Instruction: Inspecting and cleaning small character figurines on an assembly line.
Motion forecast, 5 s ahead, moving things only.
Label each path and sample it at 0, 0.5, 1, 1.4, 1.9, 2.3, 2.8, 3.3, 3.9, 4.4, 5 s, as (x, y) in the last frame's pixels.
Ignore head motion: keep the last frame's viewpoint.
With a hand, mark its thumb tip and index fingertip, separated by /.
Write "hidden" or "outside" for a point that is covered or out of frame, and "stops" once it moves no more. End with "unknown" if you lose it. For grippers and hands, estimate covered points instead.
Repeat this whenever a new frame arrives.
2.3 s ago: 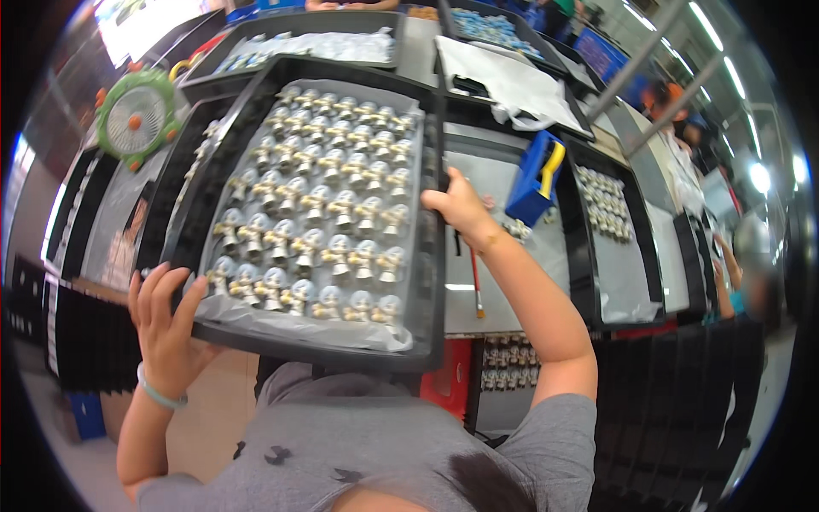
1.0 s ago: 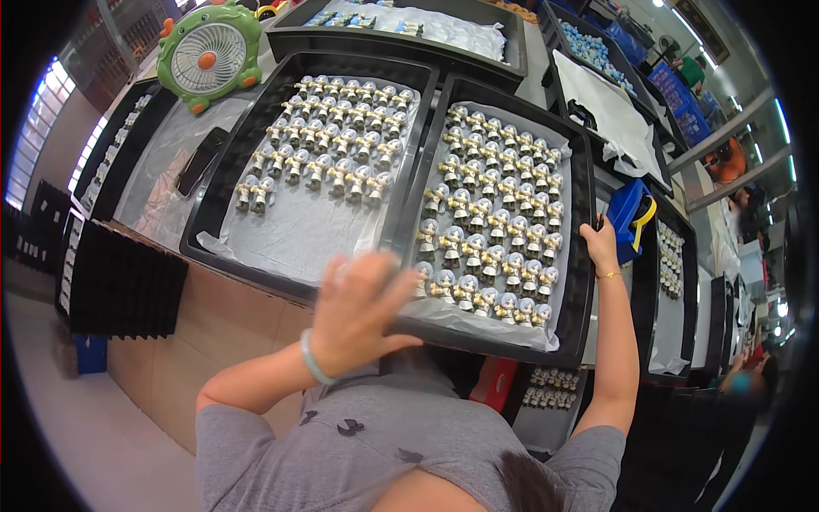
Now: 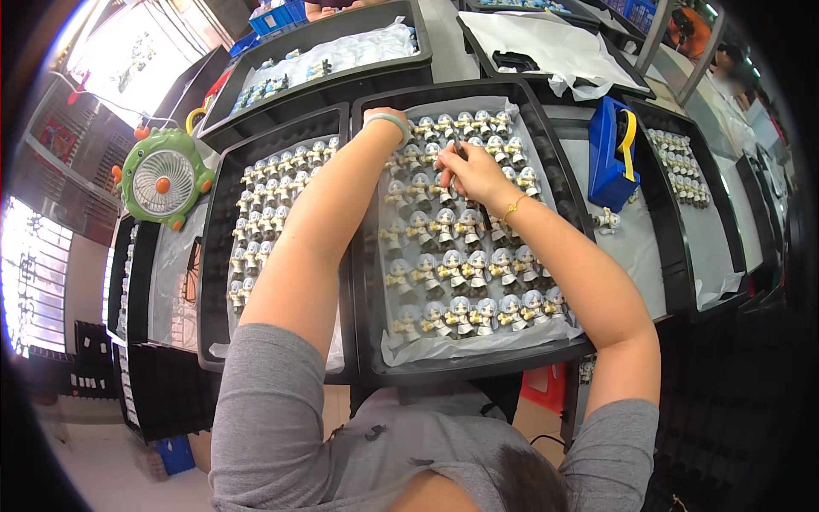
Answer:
black craft knife: (459, 150) (488, 177) (460, 211) (465, 201) (466, 201) (470, 198) (476, 196) (454, 198) (451, 173) (454, 179) (458, 183)
blue-haired figurine: (367, 129) (378, 118) (273, 258) (297, 257) (313, 265) (273, 225) (262, 296) stops
blue-haired figurine: (404, 133) (404, 133) (404, 133) (404, 133) (404, 133) (404, 133) (404, 133) (404, 133) (387, 104) (326, 242) (332, 254)
left hand: (387, 141)/(391, 132) (379, 113)/(387, 95) (309, 305)/(303, 202) (324, 304)/(321, 218) (342, 297)/(325, 236) (291, 258)/(282, 197) (266, 318)/(268, 280) (354, 173)/(360, 156) (383, 103)/(387, 83) (333, 290)/(315, 189) (343, 280)/(329, 215)
right hand: (439, 157)/(438, 165) (457, 134)/(453, 147) (430, 186)/(432, 203) (439, 174)/(439, 194) (442, 177)/(442, 194) (445, 173)/(444, 190) (450, 166)/(448, 184) (423, 202)/(433, 212) (426, 186)/(433, 193) (430, 190)/(438, 199) (433, 194)/(441, 202)

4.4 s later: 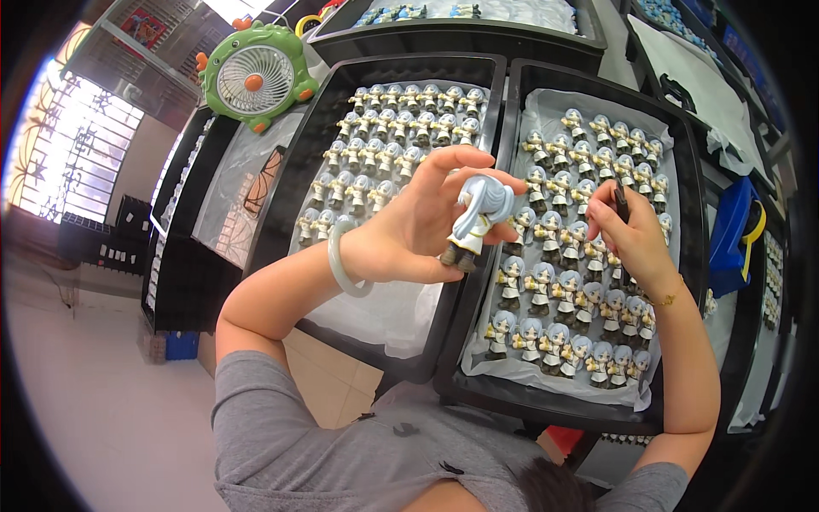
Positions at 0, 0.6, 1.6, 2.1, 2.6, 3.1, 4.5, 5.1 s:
black craft knife: (621, 205) (622, 211) (623, 215) (620, 218) (591, 221) (603, 215) (610, 221) (616, 219)
blue-haired figurine: (476, 223) (470, 236) (445, 186) (368, 235) stops
blue-haired figurine: (573, 124) (573, 124) (573, 124) (573, 124) (578, 125) (549, 122) (469, 245) (405, 205)
left hand: (456, 283)/(490, 151) (468, 270)/(489, 189) (441, 236)/(437, 159) (350, 265)/(372, 218) (572, 111)/(565, 108) (545, 111)/(562, 95) (467, 285)/(475, 204) (399, 241)/(421, 175)
right hand: (592, 204)/(594, 217) (592, 209)/(595, 221) (590, 214)/(591, 221) (589, 219)/(593, 227) (569, 230)/(575, 236) (578, 226)/(584, 232) (578, 232)/(588, 237) (584, 224)/(592, 230)

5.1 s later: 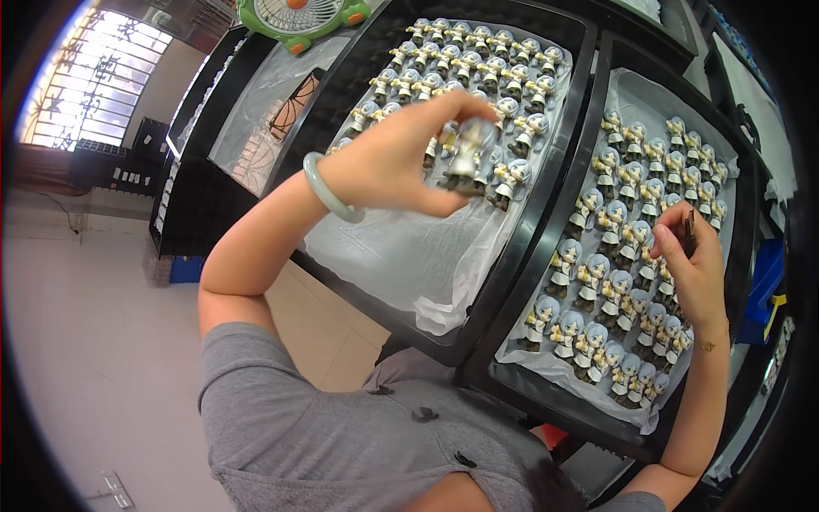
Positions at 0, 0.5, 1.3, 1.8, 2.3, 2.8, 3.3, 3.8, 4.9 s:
black craft knife: (688, 236) (657, 254) (631, 267) (642, 267) (643, 267) (645, 271) (650, 266) (608, 300) (633, 277)
blue-haired figurine: (468, 154) (423, 192) stops
blue-haired figurine: (676, 132) (676, 132) (675, 97) (558, 219) (537, 232) (541, 233) (451, 212) stops
blue-haired figurine: (692, 146) (692, 146) (692, 146) (692, 146) (692, 146) (692, 146) (692, 146) (692, 146) (537, 194)
left hand: (454, 195)/(496, 122) (409, 226)/(446, 158) (687, 91)/(694, 82) (512, 285)/(597, 147) (515, 259)/(583, 188) (519, 276)/(556, 182) (430, 236)/(470, 185) (632, 114)/(648, 98) (533, 269)/(573, 138)
right hand: (656, 229)/(661, 238) (632, 254)/(640, 253) (616, 287)/(634, 281) (620, 281)/(643, 278) (623, 282)/(642, 282) (623, 282)/(646, 284) (627, 281)/(648, 279) (605, 313)/(624, 307) (617, 294)/(638, 291)

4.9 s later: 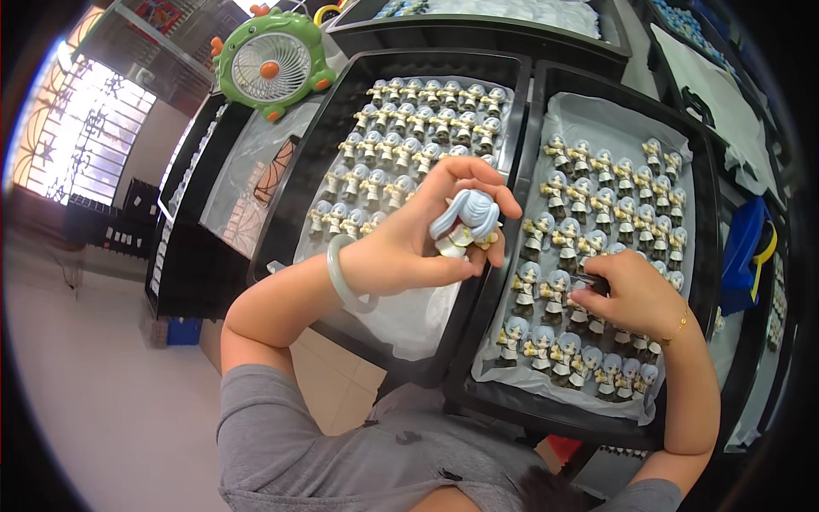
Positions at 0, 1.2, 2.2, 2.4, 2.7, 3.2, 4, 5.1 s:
black craft knife: (592, 282) (601, 279) (609, 246) (601, 243) (582, 293) (552, 332) (547, 334) hidden
blue-haired figurine: (466, 225) (487, 269) (487, 269) (505, 317) (508, 321) (507, 351) (507, 356) (507, 358)
left hand: (476, 285)/(498, 174) (477, 298)/(500, 220) (481, 314)/(488, 247) (484, 370)/(518, 286) (476, 373)/(519, 300) (463, 389)/(531, 313) stops
right hand: (579, 300)/(600, 293) (585, 296)/(608, 289) (607, 260)/(593, 231) (597, 263)/(577, 225) (575, 302)/(566, 261) (550, 346)/(561, 292) (546, 348)/(552, 297) unknown

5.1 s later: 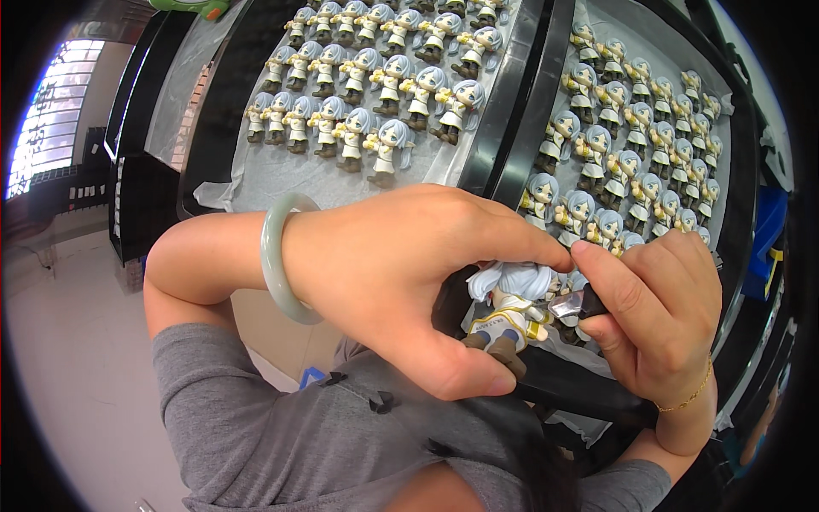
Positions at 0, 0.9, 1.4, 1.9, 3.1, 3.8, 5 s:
black craft knife: hidden (587, 301) (578, 292) (702, 187) (574, 231) (623, 208) (618, 215)
blue-haired figurine: (509, 316) (510, 315) (510, 304) (417, 135) hidden (430, 161) (430, 161)
blue-haired figurine: (691, 86) (691, 86) (691, 86) (691, 86) (691, 86) (678, 36) (473, 176)
left hand: (452, 383)/(561, 264) (451, 383)/(562, 266) (465, 387)/(550, 259) (408, 180)/(437, 92) (693, 76)/(690, 74) (609, 8)/outside (461, 230)/(511, 112)

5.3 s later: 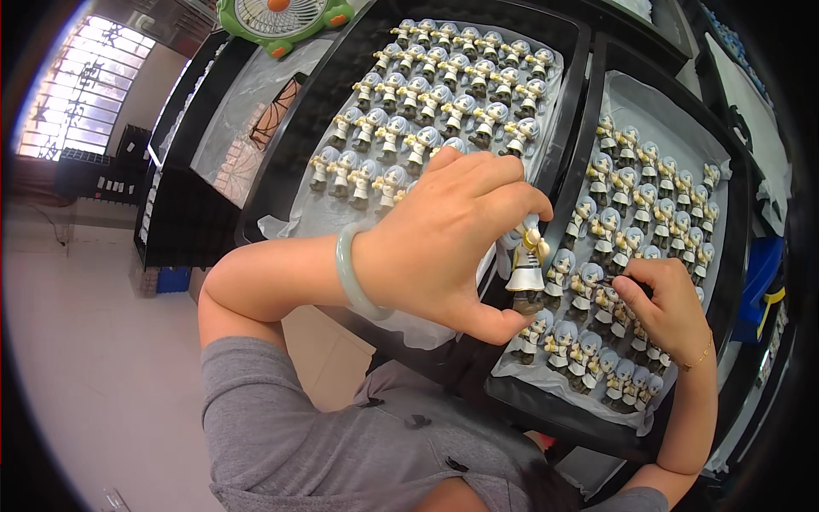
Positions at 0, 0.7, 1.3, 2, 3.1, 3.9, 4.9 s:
black craft knife: (621, 280) (623, 283) (629, 288) (594, 302) (615, 297) (631, 268) (636, 273)
blue-haired figurine: (527, 264) (534, 268) (319, 215) (310, 218) (310, 218) (310, 218) hidden
blue-haired figurine: (712, 177) (712, 177) (712, 177) (717, 177) (578, 237) (550, 257) (339, 185)
left hand: (507, 304)/(547, 219) (501, 298)/(568, 226) (301, 232)/(331, 198) (710, 169)/(715, 164) (522, 294)/(619, 167) (528, 303)/(564, 206) (335, 209)/(352, 154)
right hand: (615, 285)/(639, 297) (615, 286)/(638, 296) (626, 290)/(650, 300) (584, 319)/(601, 301) (605, 311)/(621, 307) (620, 277)/(643, 284) (622, 278)/(649, 287)

